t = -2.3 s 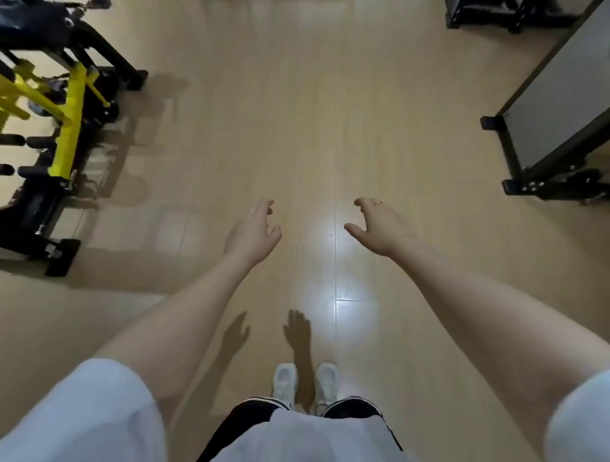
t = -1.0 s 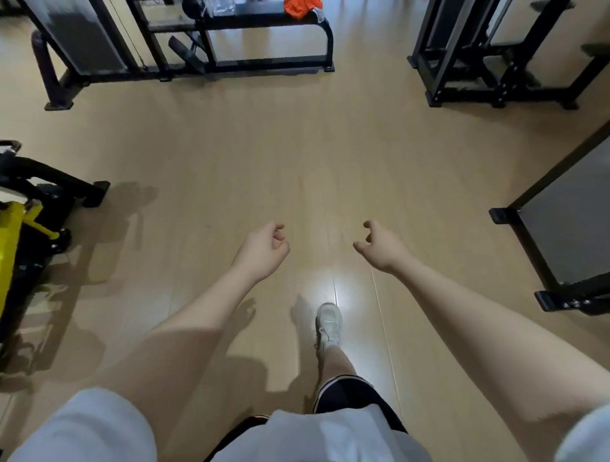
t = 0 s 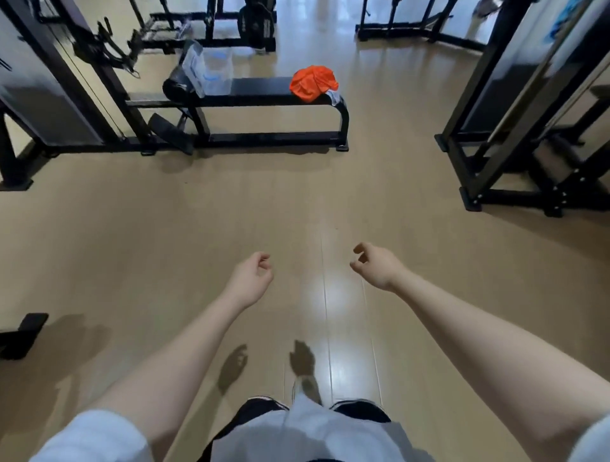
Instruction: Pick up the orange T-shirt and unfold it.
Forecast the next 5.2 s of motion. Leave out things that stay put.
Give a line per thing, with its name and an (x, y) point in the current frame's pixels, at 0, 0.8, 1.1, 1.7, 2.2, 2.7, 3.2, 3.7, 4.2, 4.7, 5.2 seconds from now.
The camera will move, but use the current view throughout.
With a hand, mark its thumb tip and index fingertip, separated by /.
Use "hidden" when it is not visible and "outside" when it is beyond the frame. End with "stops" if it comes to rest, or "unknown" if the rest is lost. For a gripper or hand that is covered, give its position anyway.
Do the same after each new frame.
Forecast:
orange sleeveless T-shirt: (313, 83) (313, 83) (313, 83) (313, 83) (313, 83) (311, 104) (316, 56) (312, 23) (301, 37) (287, 22) (274, 28)
left hand: (267, 270)/(267, 257) (283, 91)/(283, 90) (279, 63)/(277, 62) (303, 25)/(303, 26) (301, 33)/(300, 37) (303, 55)/(304, 60) (319, 4)/(317, 13) outside outside outside outside
right hand: (352, 261)/(356, 251) (331, 90)/(333, 92) (315, 69)/(317, 72) (328, 36)/(330, 41) (325, 43)/(327, 48) (321, 68)/(321, 72) (317, 6)/(318, 3) outside outside outside outside

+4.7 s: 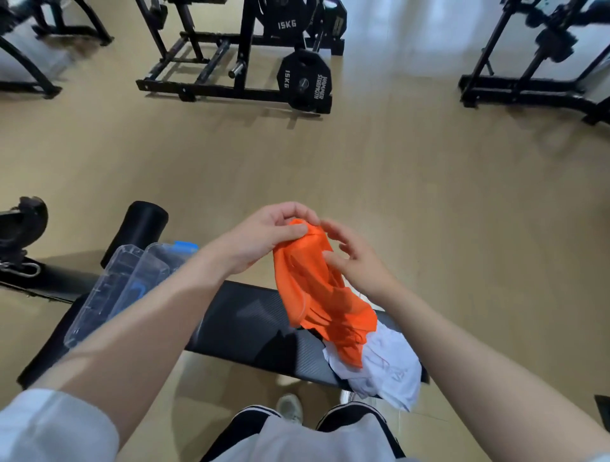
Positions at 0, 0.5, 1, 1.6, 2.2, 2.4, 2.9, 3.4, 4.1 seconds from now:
orange sleeveless T-shirt: (319, 291) (280, 293) (310, 299) (281, 280) (316, 285) (300, 293) (286, 281) (321, 275) (415, 359)
left hand: (310, 229)/(318, 224) (218, 251)/(236, 243) (291, 248)/(286, 249) (244, 209)/(247, 200) (298, 257)/(301, 263) (285, 224)/(285, 232) (270, 224)/(275, 224) (287, 265)/(294, 268) (312, 362)/(296, 370)
right hand: (320, 253)/(315, 226) (316, 259)/(320, 270) (289, 234)/(293, 243) (310, 265)/(297, 271) (315, 217)/(308, 229) (311, 234)/(301, 249) (311, 217)/(297, 227) (393, 192)/(397, 175) (545, 310)/(528, 300)

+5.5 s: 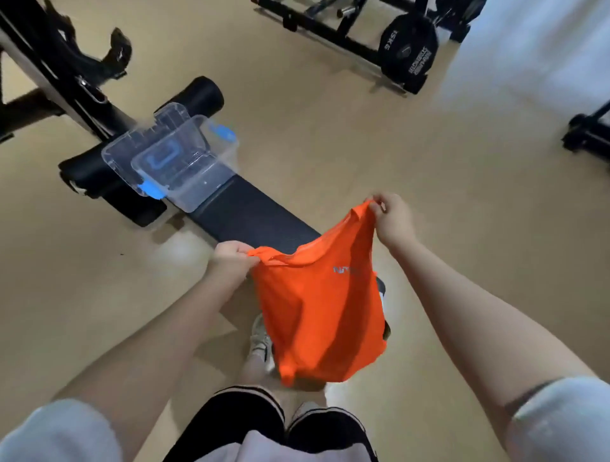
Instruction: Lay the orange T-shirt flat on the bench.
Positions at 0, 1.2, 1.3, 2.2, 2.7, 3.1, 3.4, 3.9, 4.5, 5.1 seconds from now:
orange sleeveless T-shirt: (319, 305) (286, 248) (291, 250) (301, 263) (304, 266) (306, 269) (309, 271) (321, 287) (339, 300) (311, 248)
left hand: (263, 262)/(260, 260) (248, 232)/(241, 225) (263, 248)/(260, 241) (339, 325)/(337, 311) (343, 324)/(343, 315) (355, 332)/(355, 324) (350, 343)/(382, 360) (310, 348)/(314, 335) (299, 371)/(297, 364) (241, 253)/(244, 251)
right hand: (373, 206)/(365, 206) (324, 220)/(319, 220) (342, 242)/(339, 249) (362, 294)/(364, 287) (370, 297)/(372, 305) (371, 346)/(376, 347) (379, 314)/(375, 316) (404, 301)/(397, 297) (435, 305)/(438, 304) (377, 234)/(373, 218)

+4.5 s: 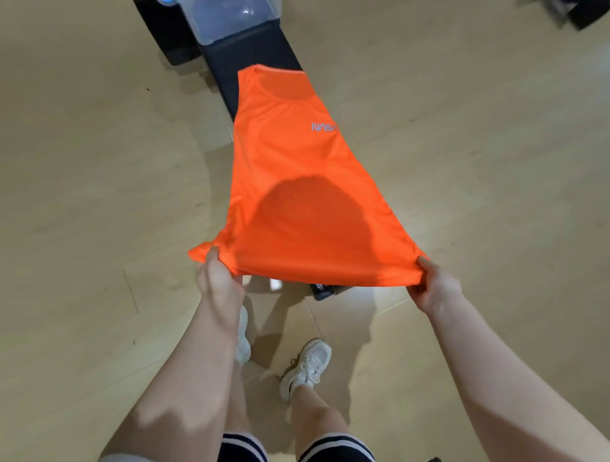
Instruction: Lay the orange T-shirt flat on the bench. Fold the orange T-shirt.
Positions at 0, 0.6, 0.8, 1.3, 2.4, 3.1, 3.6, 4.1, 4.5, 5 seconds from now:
orange sleeveless T-shirt: (300, 195) (297, 119) (297, 103) (292, 134) (282, 119) (281, 119) (283, 117) (284, 61) (250, 87) (122, 163)
left hand: (219, 245)/(219, 237) (204, 81)/(208, 79) (218, 44)/(225, 38) (244, 63)/(254, 66) (278, 151)/(282, 132) (281, 186)/(279, 178) (247, 172)/(252, 173) (230, 32)/(241, 34) (206, 36)/(214, 36) (41, 31)/(77, 50)
right hand: (414, 259)/(416, 257) (391, 142)/(398, 119) (377, 106)/(376, 100) (353, 114)/(359, 118) (281, 147)/(292, 136) (312, 181)/(317, 185) (332, 172)/(338, 168) (370, 120)/(366, 116) (364, 157)/(366, 160) (211, 261)/(210, 258)

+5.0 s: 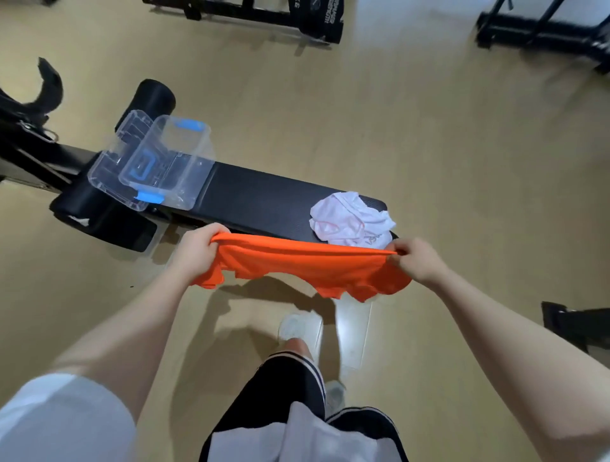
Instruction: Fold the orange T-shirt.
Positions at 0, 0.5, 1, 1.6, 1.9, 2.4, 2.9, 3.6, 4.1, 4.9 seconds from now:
orange sleeveless T-shirt: (305, 264) (292, 229) (303, 202) (294, 211) (293, 210) (283, 210) (290, 214) (289, 210) (293, 209) (300, 204)
left hand: (211, 243)/(231, 237) (235, 193)/(244, 195) (267, 159)/(263, 162) (244, 210)/(239, 213) (238, 206)/(238, 211) (219, 213)/(216, 215) (265, 219)/(252, 212) (267, 246)/(247, 242) (338, 259)/(340, 258) (334, 239)/(340, 238)
right hand: (394, 258)/(388, 261) (364, 206)/(356, 209) (363, 176)/(361, 180) (274, 175)/(271, 174) (259, 166)/(269, 173) (236, 169)/(241, 170) (263, 207)/(256, 198) (318, 190)/(320, 177) (360, 209)/(360, 211) (351, 189)/(357, 190)

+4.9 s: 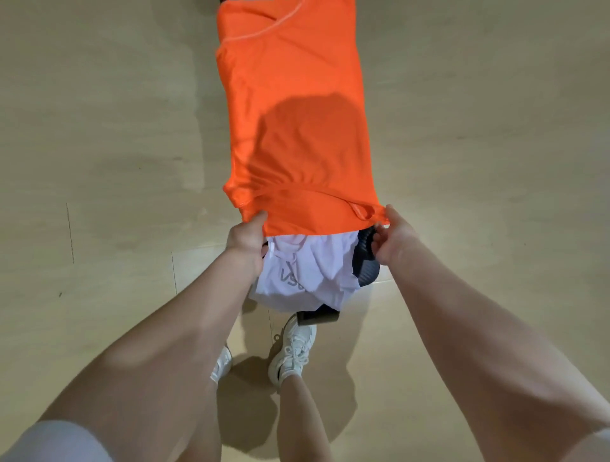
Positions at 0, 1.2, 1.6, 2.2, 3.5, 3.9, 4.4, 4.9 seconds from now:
orange sleeveless T-shirt: (300, 119) (299, 125) (292, 114) (284, 86) (295, 72) (292, 60) (293, 50) (295, 65)
left hand: (266, 210)/(273, 221) (228, 194)/(225, 198) (199, 177)/(194, 184) (201, 62)/(211, 59) (243, 15)/(239, 23) (287, 137)/(281, 115) (248, 98)/(255, 106) (284, 82)/(287, 55)
right hand: (380, 205)/(379, 217) (403, 207)/(403, 208) (408, 175)/(421, 173) (351, 36)/(351, 36) (388, 25)/(386, 26) (295, 98)/(309, 81) (356, 103)/(349, 105) (288, 85)/(299, 68)

